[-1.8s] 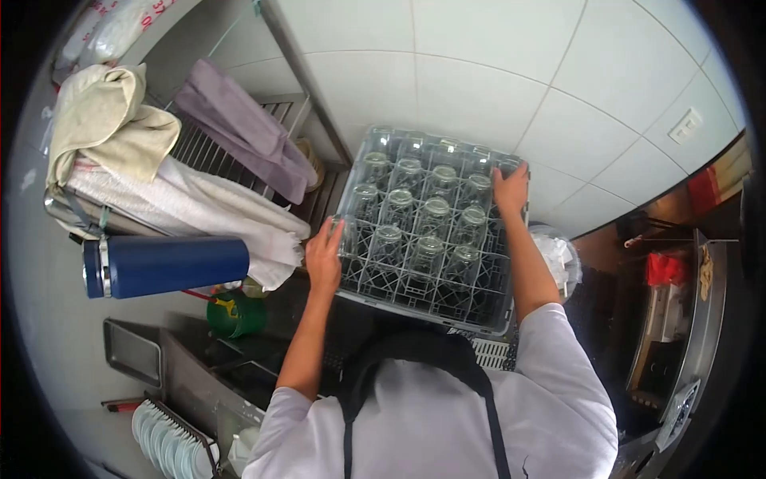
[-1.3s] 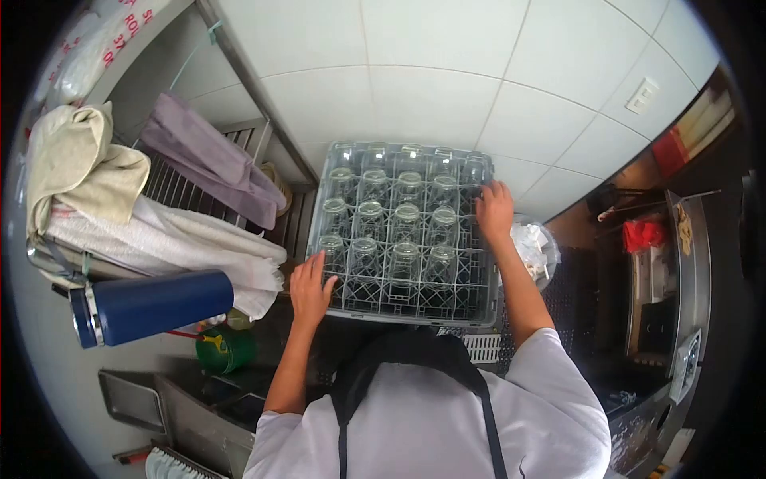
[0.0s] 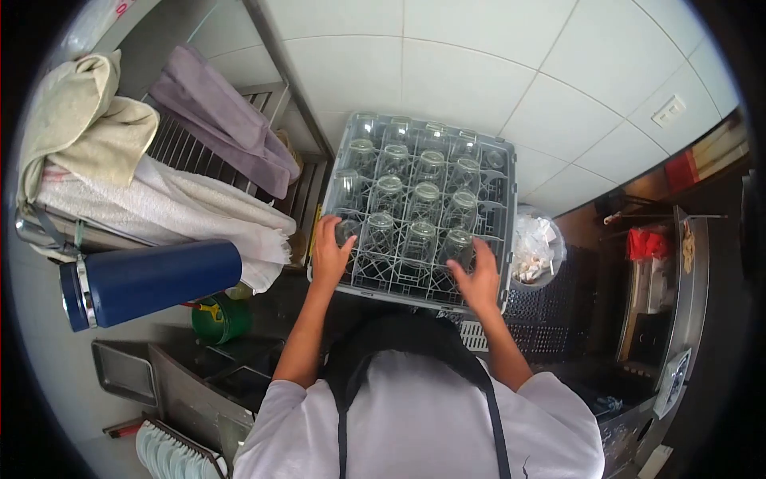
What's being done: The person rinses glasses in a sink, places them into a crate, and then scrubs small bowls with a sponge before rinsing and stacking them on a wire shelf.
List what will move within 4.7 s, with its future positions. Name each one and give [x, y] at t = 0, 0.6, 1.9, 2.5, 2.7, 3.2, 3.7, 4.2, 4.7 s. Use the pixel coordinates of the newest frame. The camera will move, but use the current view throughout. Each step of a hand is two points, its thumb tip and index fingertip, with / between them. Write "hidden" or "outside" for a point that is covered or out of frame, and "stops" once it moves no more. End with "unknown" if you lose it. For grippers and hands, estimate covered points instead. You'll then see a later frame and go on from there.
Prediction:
left hand: [352, 237]/[340, 218] [383, 247]/[375, 223] [390, 217]/[380, 202] [368, 213]/[357, 203] [353, 210]/[342, 197] [378, 198]/[368, 189] [396, 175]/[388, 170] [360, 172]/[350, 159] [380, 160]/[372, 150]
right hand: [454, 263]/[476, 242] [443, 261]/[472, 241] [457, 240]/[476, 229] [455, 219]/[465, 224] [424, 224]/[441, 222] [418, 218]/[434, 220] [458, 198]/[474, 199] [448, 180]/[460, 186] [417, 177]/[432, 181]

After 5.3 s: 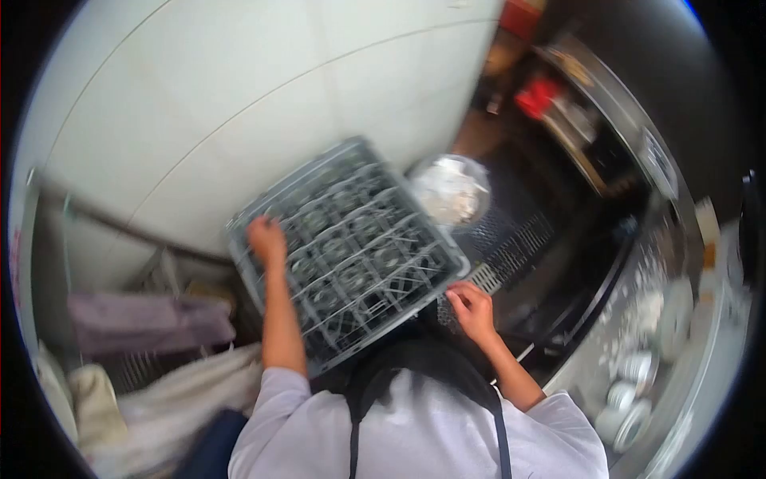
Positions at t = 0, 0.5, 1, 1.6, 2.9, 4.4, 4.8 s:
bunch of white cups: [649, 311] [649, 311] [649, 311] [652, 306] [636, 317] outside outside
left hand: [272, 222]/[263, 219] [375, 207]/[370, 203] [583, 211]/[583, 209] [623, 209]/[625, 209] [636, 250]/[637, 251] [551, 292]/[548, 292] [534, 317]/[533, 313]
right hand: [450, 295]/[451, 293] [560, 325]/[561, 325] [651, 309]/[657, 310] [657, 309]/[660, 298] [645, 317]/[651, 312] outside outside

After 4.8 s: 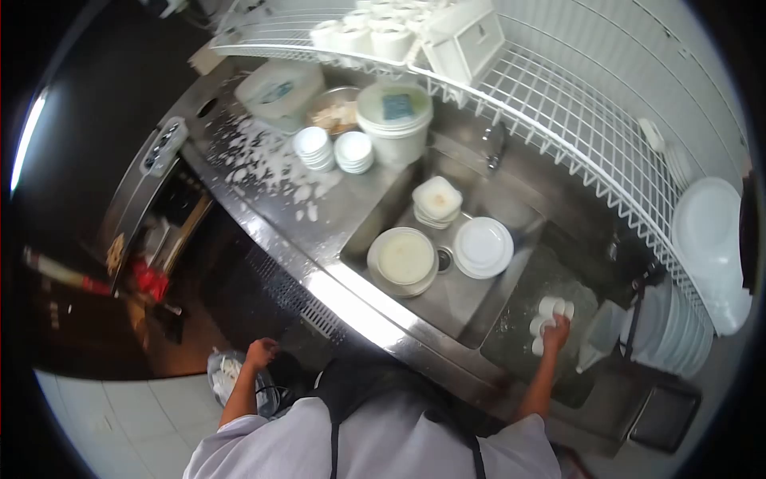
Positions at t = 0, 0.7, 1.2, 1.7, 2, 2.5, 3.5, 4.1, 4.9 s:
bunch of white cups: [549, 323] [561, 314] [557, 321] [533, 316] [530, 331] [501, 258] [263, 134] [369, 226] [389, 251]
left hand: [276, 348]/[275, 345] [296, 394]/[296, 393] [306, 382]/[304, 378] [300, 406]/[298, 403] [327, 360]/[327, 356] [479, 243]/[494, 244] [278, 123]/[279, 109] [335, 12]/[324, 2] outside
right hand: [553, 325]/[556, 316] [566, 316]/[564, 309] [556, 322]/[561, 312] [524, 321]/[530, 314] [536, 329]/[533, 316] [528, 261]/[515, 252] [273, 114]/[274, 114] [398, 209]/[399, 201] [415, 239]/[412, 231]

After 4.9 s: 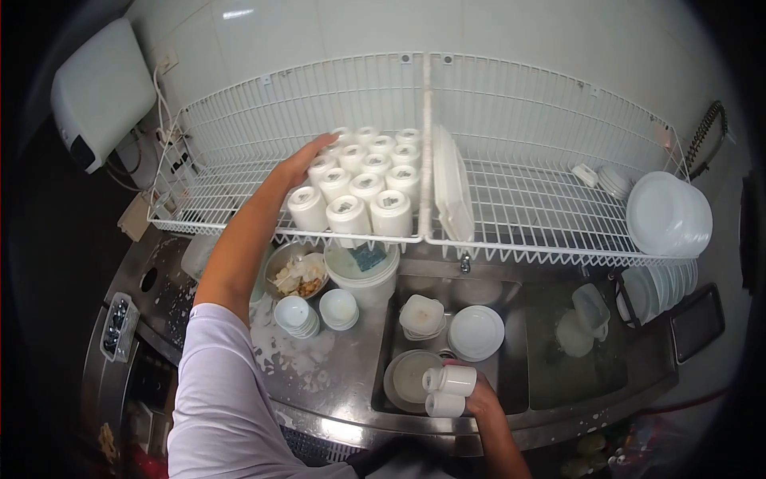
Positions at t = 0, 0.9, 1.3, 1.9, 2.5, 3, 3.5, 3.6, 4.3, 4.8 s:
bunch of white cups: [448, 389] [434, 390] [396, 335] [250, 179] [345, 196] [272, 158] [298, 183] stops
left hand: [337, 135]/[342, 144] [288, 116]/[293, 131] [280, 304]/[299, 275] [233, 165]/[250, 162] [324, 127]/[320, 134] [288, 123]/[319, 134] [264, 159]/[285, 176] [265, 165]/[285, 176] [278, 315]/[272, 309] [266, 317]/[264, 303]
right hand: [455, 367]/[446, 362] [439, 369]/[430, 367] [400, 317]/[394, 296] [250, 153]/[244, 140] [353, 186]/[348, 164] [251, 155]/[279, 141] [272, 189]/[291, 178] [268, 179]/[283, 172] [362, 255]/[372, 252] [352, 255]/[360, 249]

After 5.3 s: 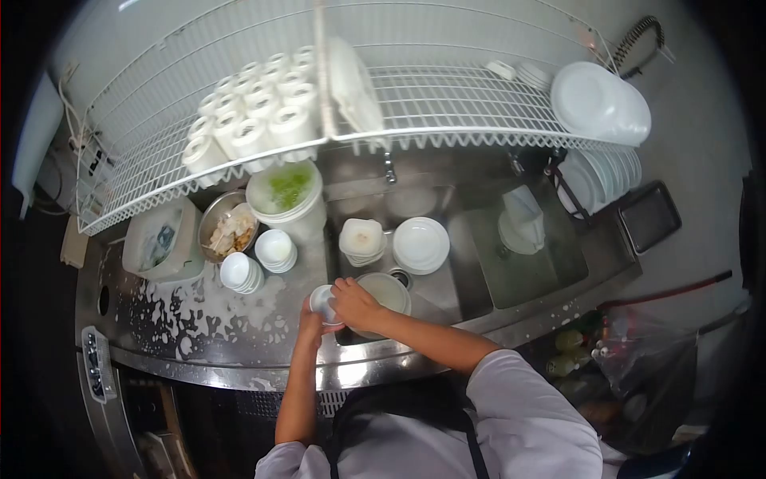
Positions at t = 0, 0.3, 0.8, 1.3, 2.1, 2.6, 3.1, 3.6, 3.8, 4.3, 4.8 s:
blue sponge: [291, 233] [299, 260] [314, 304] [194, 306] [216, 315] [242, 280] [277, 236] [217, 278] [199, 290] [184, 296] [170, 302]
small white bowl: [326, 304] [348, 303] [321, 300] [227, 323] [203, 314] [231, 340] stops
small white bowl: [237, 271] [237, 271] [237, 271] [237, 271] [237, 271] [237, 271] [236, 268] [220, 286] [213, 296] [195, 303] [195, 309]
left hand: [325, 315]/[320, 293] [349, 308]/[344, 290] [304, 296]/[316, 290] [219, 315]/[229, 310] [195, 311]/[191, 304] [209, 302]/[210, 305] [216, 265]/[215, 261] [217, 298]/[217, 272] [210, 303]/[209, 279] [190, 303]/[191, 289] [191, 298]/[195, 293]
right hand: [341, 310]/[336, 300] [362, 305]/[360, 299] [314, 305]/[317, 299] [196, 307]/[194, 300] [214, 301]/[222, 302] [285, 199]/[290, 187] [269, 243]/[277, 224] [222, 290]/[216, 280] [207, 293]/[202, 289] [197, 302]/[195, 296] [173, 304]/[171, 299]

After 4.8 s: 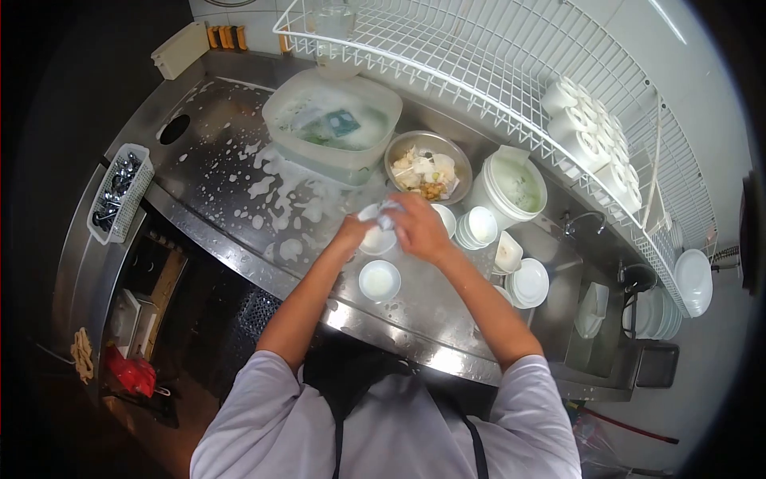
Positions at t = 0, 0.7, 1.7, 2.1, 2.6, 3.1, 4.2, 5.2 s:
blue sponge: [388, 216] [383, 201] [489, 186] [518, 183] [517, 197] [475, 244] hidden hidden
small white bowl: [375, 231] [381, 234] [390, 239] [385, 276] stops
small white bowl: [442, 220] [442, 220] [442, 220] [442, 220] [440, 222] [436, 227] [378, 215] [374, 215]
left hand: [382, 218]/[382, 214] [385, 213]/[382, 198] [386, 224]/[378, 220] [378, 264]/[371, 257] [431, 223]/[421, 214] [428, 211]/[430, 205] [369, 225]/[375, 197] [364, 208]/[371, 197]
right hand: [395, 222]/[388, 212] [385, 200]/[384, 199] [405, 214]/[394, 217] [515, 185]/[521, 180] [514, 199]/[521, 191] [472, 247]/[479, 240] [388, 222]/[386, 214] [382, 221]/[381, 217]

